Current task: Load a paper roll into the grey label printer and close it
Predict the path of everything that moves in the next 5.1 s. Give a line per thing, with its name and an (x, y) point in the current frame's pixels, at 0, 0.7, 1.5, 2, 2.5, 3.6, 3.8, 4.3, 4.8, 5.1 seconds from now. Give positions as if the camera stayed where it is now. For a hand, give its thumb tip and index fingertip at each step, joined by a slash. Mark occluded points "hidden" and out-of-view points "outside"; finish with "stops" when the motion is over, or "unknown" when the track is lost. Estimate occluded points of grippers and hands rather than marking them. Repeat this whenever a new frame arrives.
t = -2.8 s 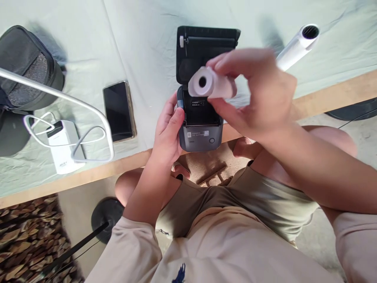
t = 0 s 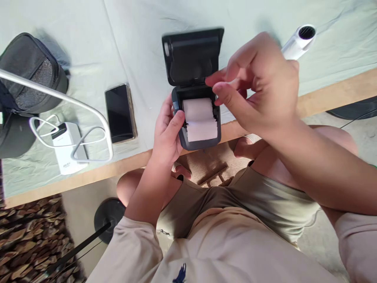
white paper roll with narrow core: (199, 113) (209, 113) (243, 78) stops
white paper roll with wide black core: (299, 43) (299, 43) (299, 43) (296, 46) (213, 92) (205, 133) (205, 134) (200, 143) (200, 141) (197, 140)
left hand: (184, 104)/(184, 94) (183, 104)/(187, 94) (172, 98)/(182, 93) (179, 98)/(185, 90) (180, 103)/(180, 93) (201, 122)/(183, 91) (200, 124)/(182, 91) (192, 121)/(185, 98) (162, 96)/(192, 101) (160, 95)/(187, 101)
right hand: (212, 89)/(223, 94) (218, 120)/(203, 100) (243, 85)/(244, 61) (288, 54)/(292, 24) (209, 108)/(191, 84) (231, 70)/(228, 45) (220, 89)/(211, 72) (194, 127)/(186, 96) (195, 118)/(192, 83) (190, 114)/(186, 86)

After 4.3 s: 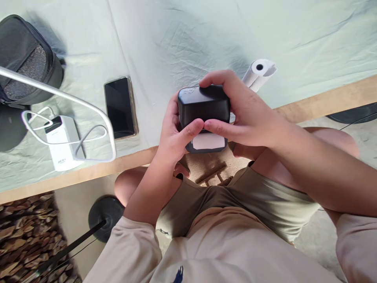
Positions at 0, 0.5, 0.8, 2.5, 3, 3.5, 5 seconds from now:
grey label printer: (204, 116) (205, 113) (202, 114) (194, 108) (198, 108) (201, 109) (192, 110)
white paper roll with narrow core: (256, 75) (256, 75) (256, 75) (256, 75) (256, 75) (250, 75) (165, 118)
white paper roll with wide black core: (209, 141) (209, 139) (205, 138) (315, 37) (309, 41) (306, 44) (306, 44)
left hand: (201, 118)/(192, 94) (168, 91)/(198, 98) (166, 89)/(195, 97) (159, 91)/(192, 93) (170, 89)/(196, 95) (177, 92)/(198, 96) (192, 124)/(187, 99)
right hand: (202, 125)/(194, 92) (204, 115)/(202, 77) (199, 111)/(195, 81) (306, 39)/(294, 21) unknown

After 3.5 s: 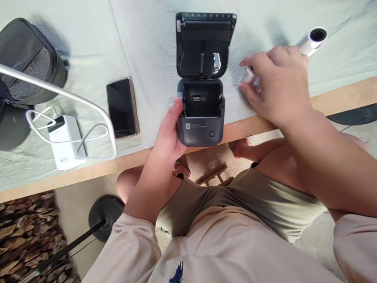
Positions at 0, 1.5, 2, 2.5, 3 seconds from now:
grey label printer: (201, 109) (192, 110) (188, 108) (197, 105) (202, 107)
white paper roll with narrow core: (250, 75) (176, 116) (174, 123) (192, 127) (202, 129)
left hand: (178, 92)/(198, 96) (193, 123)/(188, 99) (187, 119)/(182, 94) (189, 96)/(192, 93) (175, 85)/(190, 94)
right hand: (233, 90)/(238, 63) (228, 50)/(242, 0) (192, 102)/(188, 73) (201, 107)/(198, 76) unknown

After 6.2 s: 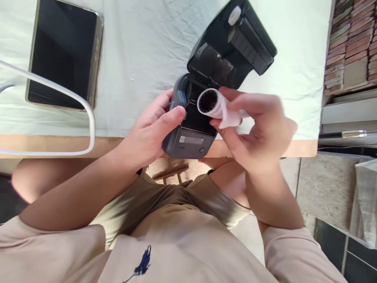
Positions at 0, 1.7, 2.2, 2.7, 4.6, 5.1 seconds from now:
grey label printer: (193, 116) (187, 123) (187, 123) (193, 126) hidden hidden
white paper roll with narrow core: hidden (250, 115) (250, 115) hidden (242, 109) (208, 111)
white paper roll with wide black core: (219, 108) (182, 151) (180, 149) (197, 129) (282, 102) (282, 102)
left hand: (189, 105)/(194, 100) (188, 124)/(188, 95) unknown
right hand: (218, 122)/(217, 111) (189, 138)/(200, 96) (191, 150)/(200, 93) (191, 143)/(193, 113) (232, 111)/(239, 92) (217, 122)/(207, 102)

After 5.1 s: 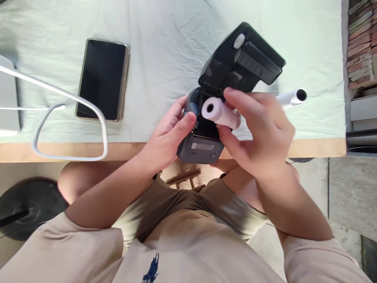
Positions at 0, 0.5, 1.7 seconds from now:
white paper roll with narrow core: (220, 112) (215, 122) (198, 159)
right hand: (229, 122)/(220, 104) (221, 125)/(211, 124) (205, 144)/(216, 95)

